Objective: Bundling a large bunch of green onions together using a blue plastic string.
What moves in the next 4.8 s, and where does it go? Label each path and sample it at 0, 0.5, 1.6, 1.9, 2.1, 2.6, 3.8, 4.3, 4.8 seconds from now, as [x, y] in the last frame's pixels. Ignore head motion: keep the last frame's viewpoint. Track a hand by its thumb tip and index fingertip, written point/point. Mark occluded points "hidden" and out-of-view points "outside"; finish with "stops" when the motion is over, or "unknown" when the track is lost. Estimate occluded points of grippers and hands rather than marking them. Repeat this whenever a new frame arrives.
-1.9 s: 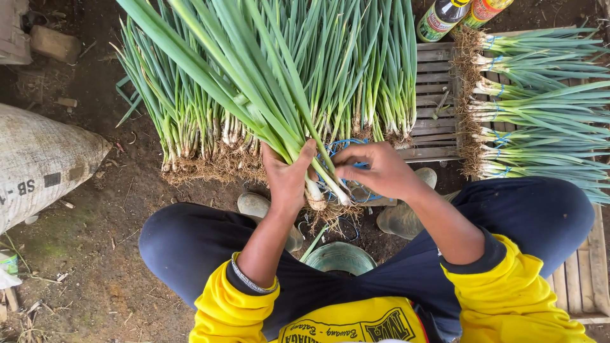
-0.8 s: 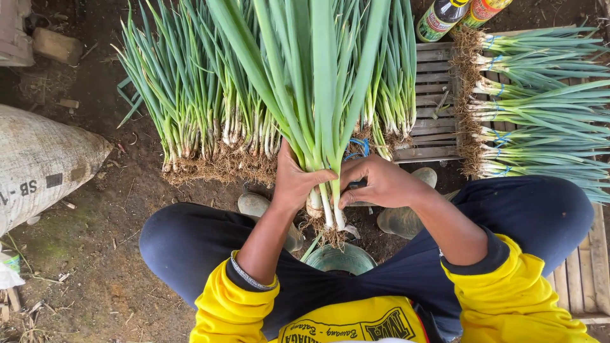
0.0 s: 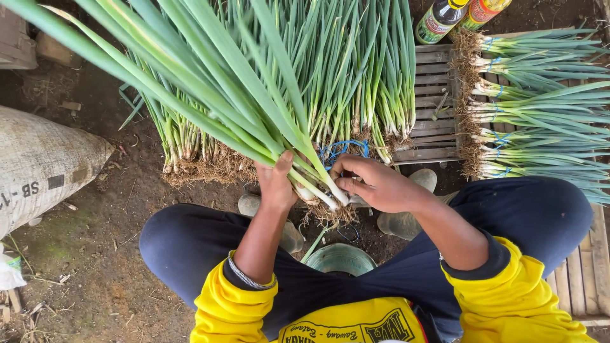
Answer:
bunch of large green onions: [253, 114] [225, 127] [309, 96] [292, 99] [277, 100] [265, 103] [241, 108] [245, 103] [245, 108]
blue plastic string: [343, 150] [343, 150] [343, 150] [343, 150] [343, 150] [343, 150] [358, 109] [343, 176] [343, 176]
left hand: [302, 155]/[294, 130] [296, 163]/[299, 147] [327, 133]/[285, 112] [312, 134]/[282, 116] [307, 133]/[275, 116] [318, 148]/[288, 132] [271, 129]/[249, 120] [286, 137]/[260, 126] [291, 145]/[263, 133]
right hand: [340, 183]/[334, 187] [353, 165]/[346, 172] [340, 174]/[346, 192] [354, 149]/[353, 150] [351, 153]/[352, 155] [333, 161]/[334, 152] [393, 115]/[388, 110] [333, 166]/[333, 156] [334, 155]/[335, 156]

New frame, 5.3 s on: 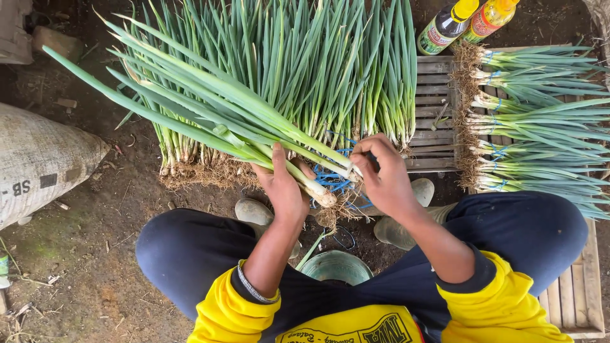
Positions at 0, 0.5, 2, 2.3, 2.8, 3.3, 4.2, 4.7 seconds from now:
bunch of large green onions: [238, 122] [215, 115] [301, 92] [332, 94] [314, 101] [316, 103] [402, 103] [375, 88]
left hand: [277, 151]/[249, 141] [271, 143]/[219, 142] [317, 139]/[290, 114] [328, 149]/[313, 122] [334, 149]/[304, 123] [336, 161]/[303, 140] [370, 219]/[353, 176] [357, 189]/[360, 184]
right hand: [356, 152]/[355, 157] [352, 164]/[349, 170] [340, 170]/[342, 173] [353, 154]/[358, 153] [326, 175]/[339, 153] [335, 167]/[336, 155] [353, 153]/[371, 139] [377, 132]/[357, 142]

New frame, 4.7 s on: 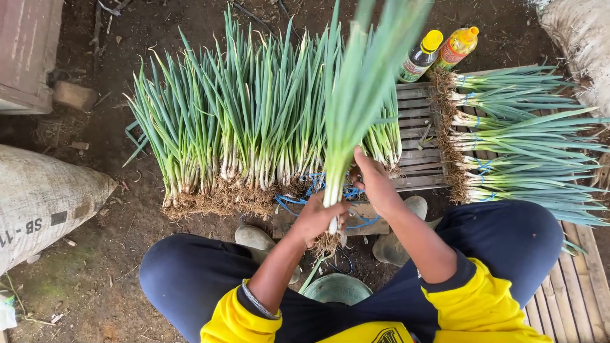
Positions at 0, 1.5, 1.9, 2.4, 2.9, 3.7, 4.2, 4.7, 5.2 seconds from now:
bunch of large green onions: [353, 114] [367, 126] [374, 128] [369, 124] [341, 119] [345, 122] [338, 122] [335, 124] [316, 136]
blue plastic string: [310, 191] [313, 186] [310, 185] [307, 191] [334, 200] [337, 196] [334, 200] [326, 178] [324, 189]
left hand: [345, 207]/[348, 202] [333, 211]/[317, 171] [342, 217]/[335, 170] [343, 217]/[338, 173] [333, 199]/[337, 196] [329, 202]/[330, 191] [325, 206]/[330, 202] [327, 204]/[330, 201] [330, 196]/[324, 199]
right hand: [357, 152]/[342, 163] [331, 194]/[323, 181] [330, 196]/[323, 180] [328, 198]/[324, 181] [334, 193]/[329, 187] [345, 205]/[343, 205] [342, 208]/[339, 209] [335, 191]/[331, 185] [326, 190]/[323, 184]

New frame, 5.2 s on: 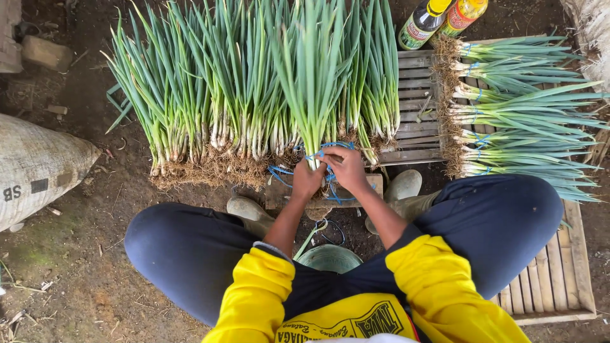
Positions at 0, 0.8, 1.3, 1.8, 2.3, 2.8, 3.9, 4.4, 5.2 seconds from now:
bunch of large green onions: [311, 100] [314, 122] [316, 122] [318, 121] [319, 120] [321, 119] stops
blue plastic string: [318, 157] [318, 172] stops
left hand: [324, 164]/[318, 168] [310, 178]/[309, 172] [316, 176]/[314, 174] stops
right hand: [320, 157]/[317, 151] [323, 170]/[321, 167] [324, 171]/[324, 168] [324, 170]/[323, 166] [322, 171]/[320, 166] [321, 174]/[320, 167] [323, 172]/[323, 167] [327, 174]/[330, 170] [325, 174]/[323, 169]

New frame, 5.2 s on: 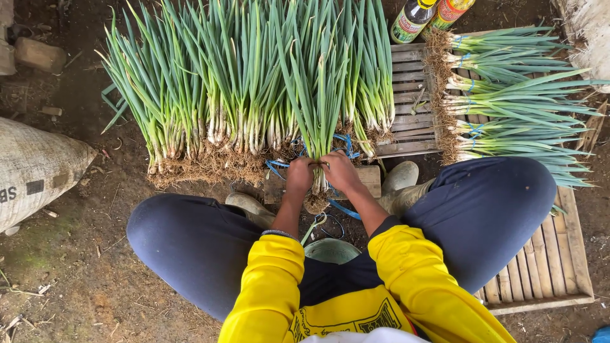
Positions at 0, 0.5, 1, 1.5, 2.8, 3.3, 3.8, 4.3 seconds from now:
left hand: [314, 164]/[317, 165] [314, 165]/[316, 165] [312, 163]/[316, 163] [312, 163]/[315, 163] [312, 182]/[313, 164] [311, 177]/[310, 163] [315, 175]/[313, 168] [321, 171]/[319, 172]
right hand: [322, 165]/[320, 161] [323, 167]/[323, 162] [319, 167]/[319, 165] [322, 164]/[322, 165] [333, 165]/[332, 168] [334, 165]/[334, 167] [331, 161]/[332, 164] [324, 162]/[324, 163]

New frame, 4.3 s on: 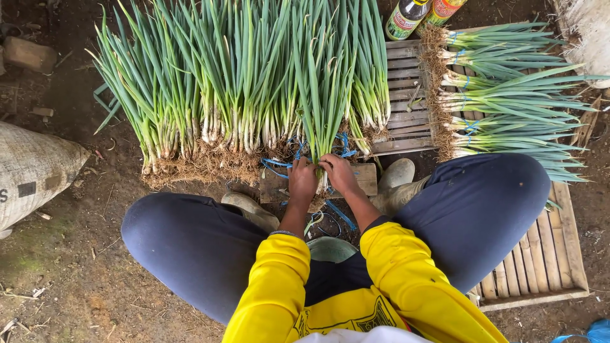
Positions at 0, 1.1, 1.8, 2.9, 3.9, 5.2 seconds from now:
left hand: [317, 169]/[315, 170] [311, 163]/[311, 161] [318, 161]/[321, 162] [314, 161]/[319, 162] [316, 161]/[319, 154] [316, 162]/[317, 162]

